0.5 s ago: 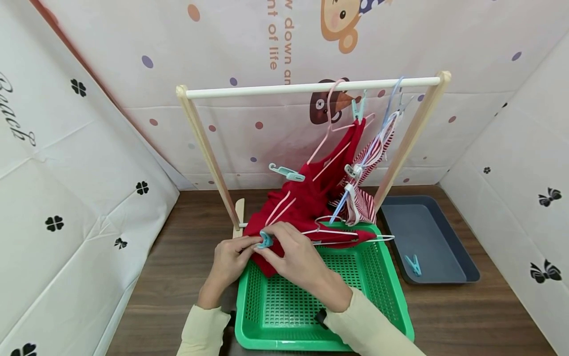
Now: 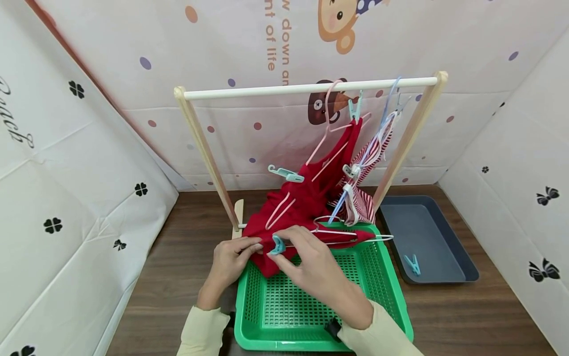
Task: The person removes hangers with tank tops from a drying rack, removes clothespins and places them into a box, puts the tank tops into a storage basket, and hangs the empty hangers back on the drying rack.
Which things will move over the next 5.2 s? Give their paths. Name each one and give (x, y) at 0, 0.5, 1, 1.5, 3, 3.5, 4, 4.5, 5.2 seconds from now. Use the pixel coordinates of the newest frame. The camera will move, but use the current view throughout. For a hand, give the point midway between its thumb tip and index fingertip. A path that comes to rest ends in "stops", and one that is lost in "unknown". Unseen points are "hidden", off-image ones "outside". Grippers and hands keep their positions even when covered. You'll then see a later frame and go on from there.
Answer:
blue clothespin: (277, 245) (314, 238) (359, 223) (393, 210) (415, 214) (415, 220) (410, 229) (405, 237) (403, 241)
white wire hanger: (320, 235) (305, 237) (316, 236) stops
red tank top: (281, 227) (289, 237) stops
right hand: (274, 250) (309, 242) (356, 229) (394, 214) (421, 217) (422, 223) (417, 234) (414, 240) (413, 244)

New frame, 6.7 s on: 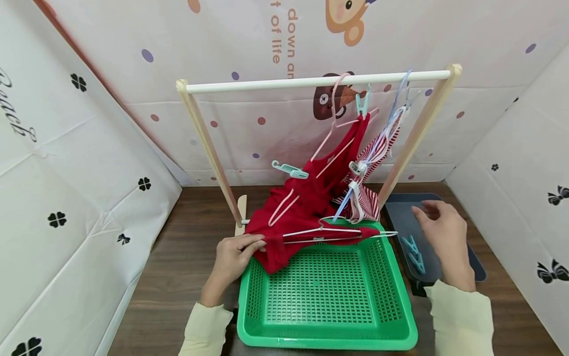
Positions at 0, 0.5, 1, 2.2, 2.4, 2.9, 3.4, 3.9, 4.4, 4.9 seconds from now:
white wire hanger: (321, 233) (321, 233) (320, 232) (318, 235) (317, 235) (320, 235) (325, 235) (335, 235) (339, 235) (341, 236)
left hand: (266, 244) (266, 244) (266, 244) (267, 244) (269, 243) (260, 242) (249, 241) (245, 240) (238, 240) (236, 237)
right hand: (424, 207) (391, 207) (363, 227) (355, 237) (354, 238) (359, 237) (364, 238) (373, 237) (379, 236) (380, 237)

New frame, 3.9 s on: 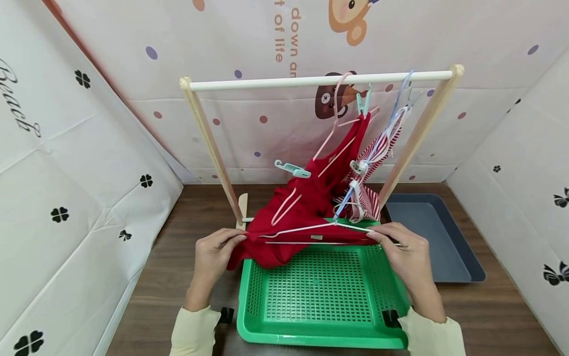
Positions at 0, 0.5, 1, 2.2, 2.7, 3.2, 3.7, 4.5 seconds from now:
left hand: (245, 237) (239, 238) (237, 235) (254, 244) (251, 243) (259, 244) (261, 246) (263, 248)

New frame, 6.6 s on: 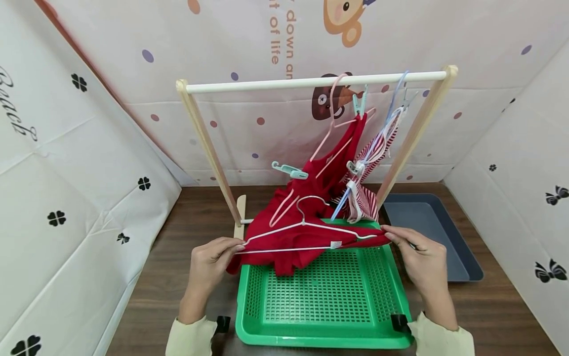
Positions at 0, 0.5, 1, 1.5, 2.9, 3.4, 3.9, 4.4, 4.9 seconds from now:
white wire hanger: (305, 235) (292, 234) (281, 234) (274, 238) (234, 224) (231, 224) (230, 224) (229, 221) (233, 218)
left hand: (243, 248) (231, 250) (222, 252) (215, 258) (178, 261) (175, 261) (175, 261) (176, 260) (181, 258)
right hand: (391, 233) (399, 230) (410, 226) (406, 229) (337, 233) (316, 221) (318, 213) (314, 226) (290, 220)

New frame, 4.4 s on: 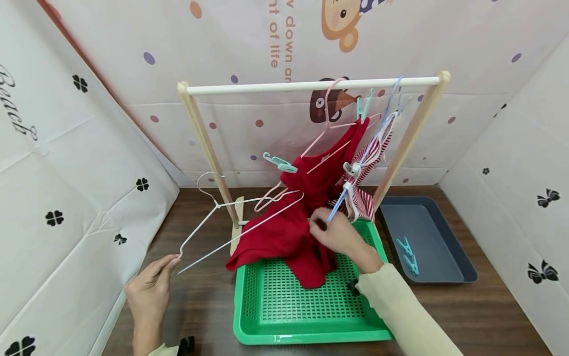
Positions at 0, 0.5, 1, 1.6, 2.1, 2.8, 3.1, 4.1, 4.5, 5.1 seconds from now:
white wire hanger: (228, 222) (232, 219) (230, 219) (228, 217) (228, 217) (226, 216) (226, 217) (213, 226) (220, 218) (225, 218)
red tank top: (287, 240) (285, 244) (286, 243) (287, 242) (288, 241) (292, 244) (291, 246) (296, 247) stops
left hand: (174, 260) (179, 258) (177, 258) (176, 256) (176, 257) (176, 256) (175, 257) (158, 270) (170, 264) (176, 262)
right hand: (312, 227) (288, 221) (294, 212) (296, 218) (291, 211) (292, 213) (284, 222) (298, 209) (295, 218) (293, 217)

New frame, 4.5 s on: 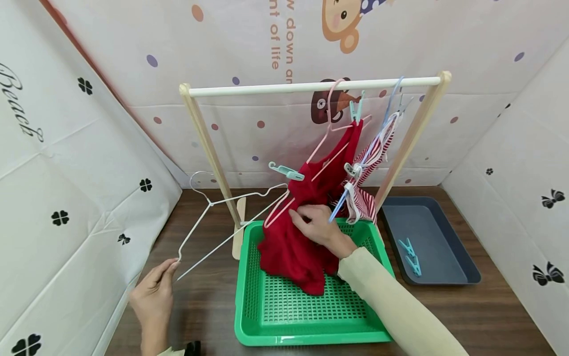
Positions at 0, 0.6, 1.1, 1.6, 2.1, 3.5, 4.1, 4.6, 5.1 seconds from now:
white wire hanger: (222, 219) (226, 218) (227, 218) (230, 219) (230, 221) (232, 221) (231, 219) (225, 207) (213, 197)
red tank top: (296, 252) (298, 251) (297, 246) (295, 252) (295, 253) (289, 261) stops
left hand: (173, 264) (178, 262) (179, 263) (181, 265) (182, 268) (185, 269) (184, 267) (178, 258) (164, 252)
right hand: (297, 218) (294, 217) (298, 200) (289, 212) (294, 212) (280, 231) (283, 239) (299, 247) (324, 239)

